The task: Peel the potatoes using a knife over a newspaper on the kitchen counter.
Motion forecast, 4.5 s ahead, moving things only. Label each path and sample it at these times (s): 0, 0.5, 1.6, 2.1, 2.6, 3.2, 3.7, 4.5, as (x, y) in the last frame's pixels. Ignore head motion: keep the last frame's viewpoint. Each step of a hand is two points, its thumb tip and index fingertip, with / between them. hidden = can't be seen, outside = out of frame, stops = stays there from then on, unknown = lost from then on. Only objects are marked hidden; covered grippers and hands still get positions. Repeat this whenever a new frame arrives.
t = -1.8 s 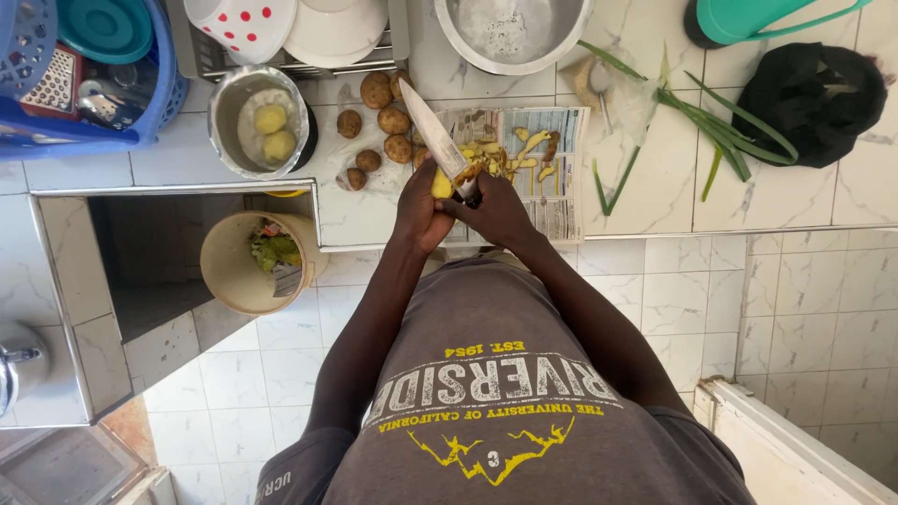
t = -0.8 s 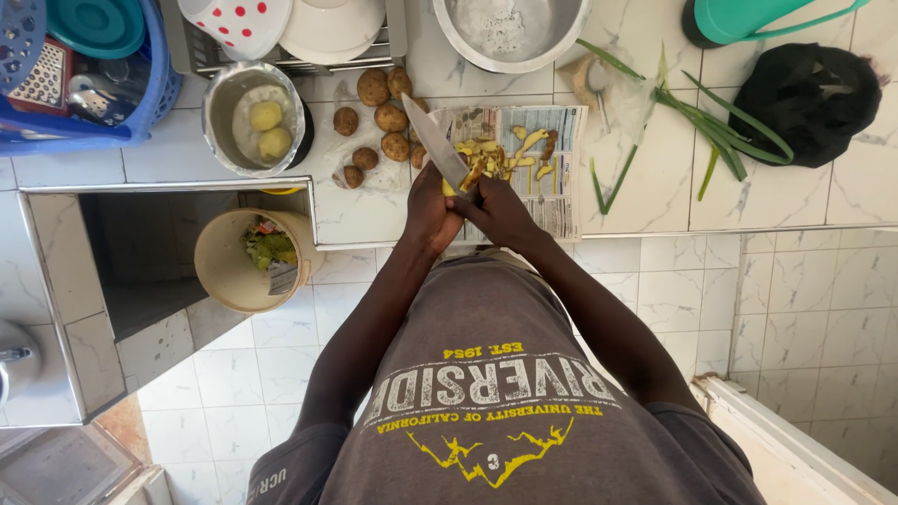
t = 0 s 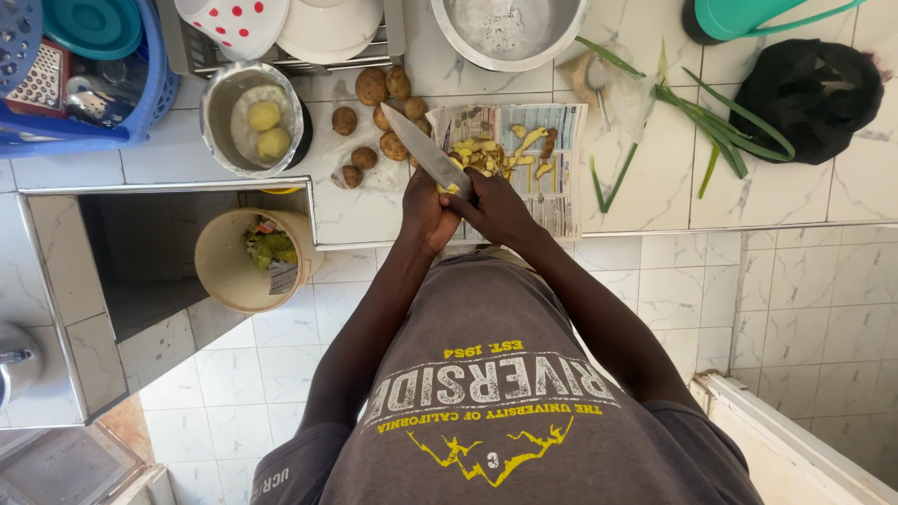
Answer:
large kitchen knife: (434, 159) (448, 136) (445, 143) (434, 152) (424, 148) (418, 157) (417, 150) (428, 152)
left hand: (436, 159)/(449, 154) (429, 137)/(447, 140) (433, 135)/(447, 161) (450, 153)/(456, 165) (421, 142)/(444, 153) (429, 146)/(437, 151) (413, 149)/(436, 150) (417, 140)/(449, 149)
right hand: (446, 196)/(456, 182) (446, 194)/(468, 154) (434, 212)/(471, 146) (441, 215)/(466, 158) (442, 202)/(462, 154) (439, 198)/(450, 161) (439, 199)/(459, 196) (441, 205)/(467, 199)

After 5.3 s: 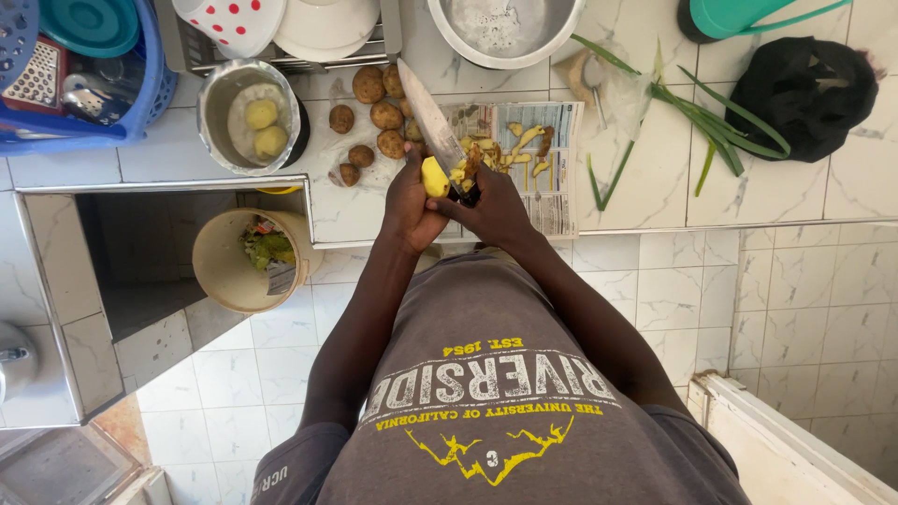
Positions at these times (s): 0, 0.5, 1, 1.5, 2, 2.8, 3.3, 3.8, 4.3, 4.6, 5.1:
large kitchen knife: (439, 135) (447, 146) (473, 148) (489, 172) (508, 167) (519, 163) (451, 134) (436, 147) (427, 138) (455, 118) (439, 133)
small peeled potato: (435, 177) (431, 171) (381, 164) (241, 145) (247, 130) (259, 101) stops
large potato: (368, 84) (368, 84) (368, 84) (368, 84) (368, 84) (361, 88) (441, 169) (448, 155) (451, 143) (444, 160) (439, 153)
left hand: (414, 131)/(445, 146) (406, 145)/(433, 149) (386, 157)/(385, 130) (275, 150)/(251, 124) (307, 96)/(298, 82) (371, 87)/(351, 75) (438, 140)/(448, 135) (440, 136)/(455, 130) (448, 129)/(458, 126) (434, 116)/(449, 120) (440, 122)/(448, 125)
right hand: (434, 195)/(458, 188) (447, 183)/(457, 204) (484, 165)/(489, 210) (497, 179)/(492, 180) (515, 178)/(509, 186) (505, 192)/(515, 190) (430, 188)/(476, 151) (443, 190)/(470, 158) (446, 179)/(471, 155) (454, 173)/(461, 174) (434, 179)/(463, 165)

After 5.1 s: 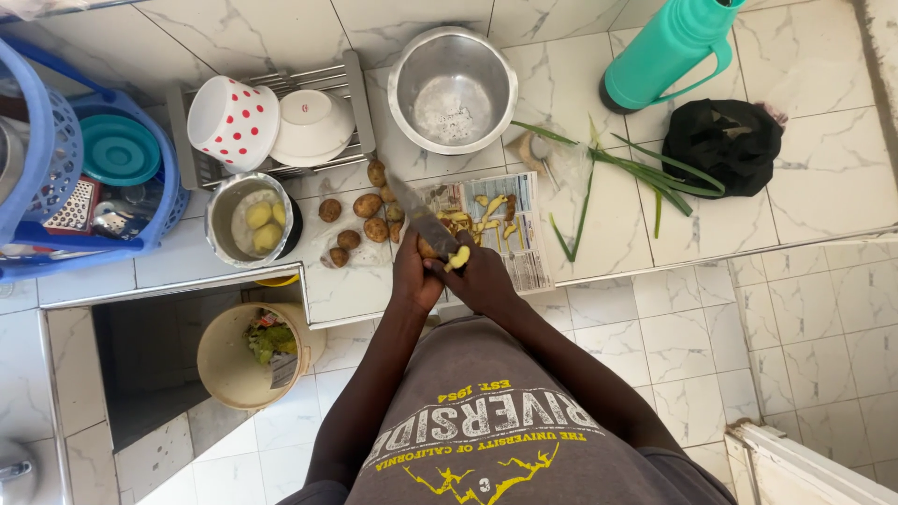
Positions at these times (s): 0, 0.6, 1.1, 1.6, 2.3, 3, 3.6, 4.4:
large kitchen knife: (428, 226) (419, 217) (409, 227) (425, 215) (430, 210) (406, 228) (429, 210) (413, 215)
left hand: (428, 217)/(435, 218) (394, 222)/(411, 229) (381, 226)/(405, 221) (404, 214)/(422, 221) (389, 223)/(416, 213) (390, 220)/(420, 217) (397, 218)/(421, 224) (385, 230)/(409, 216)
right hand: (428, 264)/(451, 249) (418, 265)/(443, 230) (417, 262)/(428, 238) (412, 268)/(429, 256) (418, 264)/(444, 250) (423, 260)/(438, 259) (418, 265)/(435, 248) (423, 260)/(444, 249)

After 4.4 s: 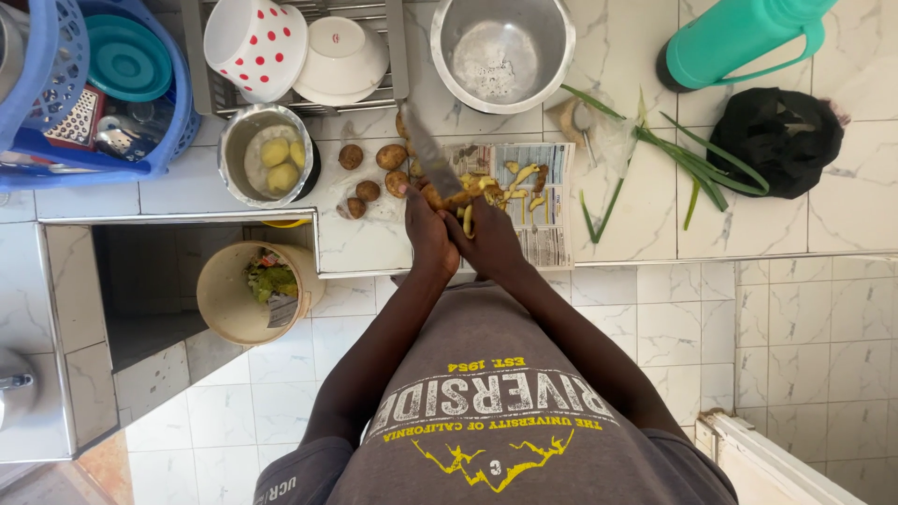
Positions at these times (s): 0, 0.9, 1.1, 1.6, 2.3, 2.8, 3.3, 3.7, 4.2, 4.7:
large kitchen knife: (436, 167) (456, 170) (458, 164) (452, 168) (458, 174) (441, 176) (432, 174) (447, 162) (437, 178) (431, 191)
large potato: (436, 195) (443, 201) (449, 199) (437, 191) (441, 211) (438, 211) (443, 203) stops
left hand: (406, 179)/(432, 167) (423, 164)/(453, 165) (425, 167)/(454, 165) (402, 173)/(416, 180) (410, 177)/(439, 195) (410, 178)/(433, 193) (405, 160)/(444, 178) (419, 164)/(448, 179) (433, 173)/(458, 175) (411, 183)/(439, 178)
right hand: (441, 217)/(464, 207) (455, 212)/(457, 227) (452, 211)/(466, 205) (458, 203)/(458, 233) (435, 223)/(452, 215) (445, 218)/(454, 201) (447, 216)/(455, 215) (444, 227)/(465, 214) (446, 234)/(466, 237) (446, 230)/(462, 209)

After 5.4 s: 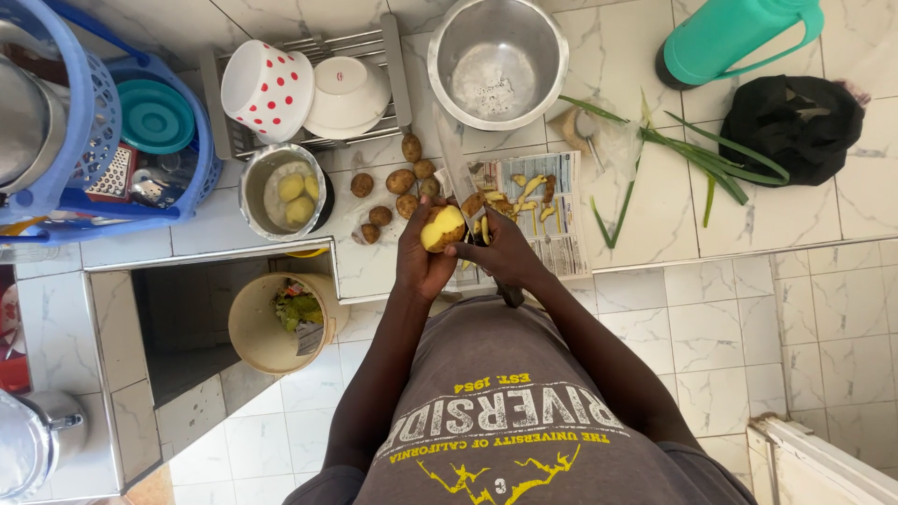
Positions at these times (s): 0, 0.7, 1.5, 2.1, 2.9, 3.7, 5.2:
large kitchen knife: (462, 182) (452, 186) (427, 204) (459, 186) (457, 186) (442, 186) (459, 181)
large potato: (442, 229) (443, 230) (444, 222) (432, 213) (438, 238) (441, 237) (437, 222)
left hand: (427, 197)/(443, 202) (418, 206)/(429, 208) (399, 211)/(427, 201) (394, 206)/(403, 209) (416, 217)/(433, 225) (416, 216)/(431, 223) (392, 205)/(430, 205)
right hand: (443, 235)/(456, 227) (440, 246)/(449, 219) (447, 243)/(463, 258) (470, 208)/(470, 261) (442, 242)/(452, 233) (439, 245)/(449, 235) (453, 225)/(466, 249)

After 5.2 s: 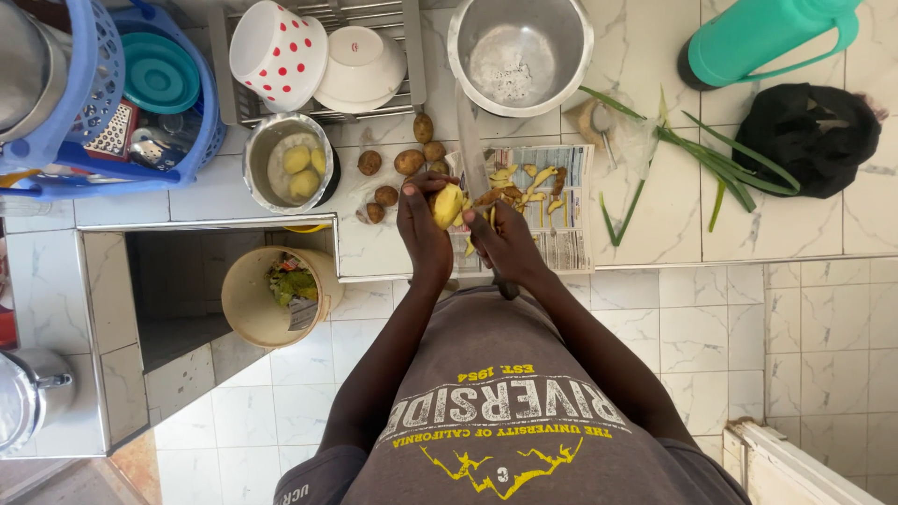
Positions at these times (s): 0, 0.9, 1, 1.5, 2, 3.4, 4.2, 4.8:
large kitchen knife: (473, 166) (447, 173) (445, 172) (441, 176) (472, 167) (526, 167) (513, 156) (460, 201)
large potato: (448, 206) (449, 214) (448, 214) (451, 214) (447, 210) (435, 204) (433, 219) (450, 244)
left hand: (403, 185)/(442, 188) (398, 198)/(460, 186) (400, 198)/(457, 187) (425, 199)/(450, 175) (397, 185)/(450, 174) (419, 191)/(422, 181) (412, 192)/(444, 192) (447, 208)/(464, 217)
right hand: (464, 210)/(475, 236) (447, 234)/(486, 238) (447, 230)/(485, 236) (450, 224)/(478, 239) (463, 215)/(482, 227) (542, 174)/(506, 220) (496, 194)/(524, 189) (452, 262)/(462, 219)

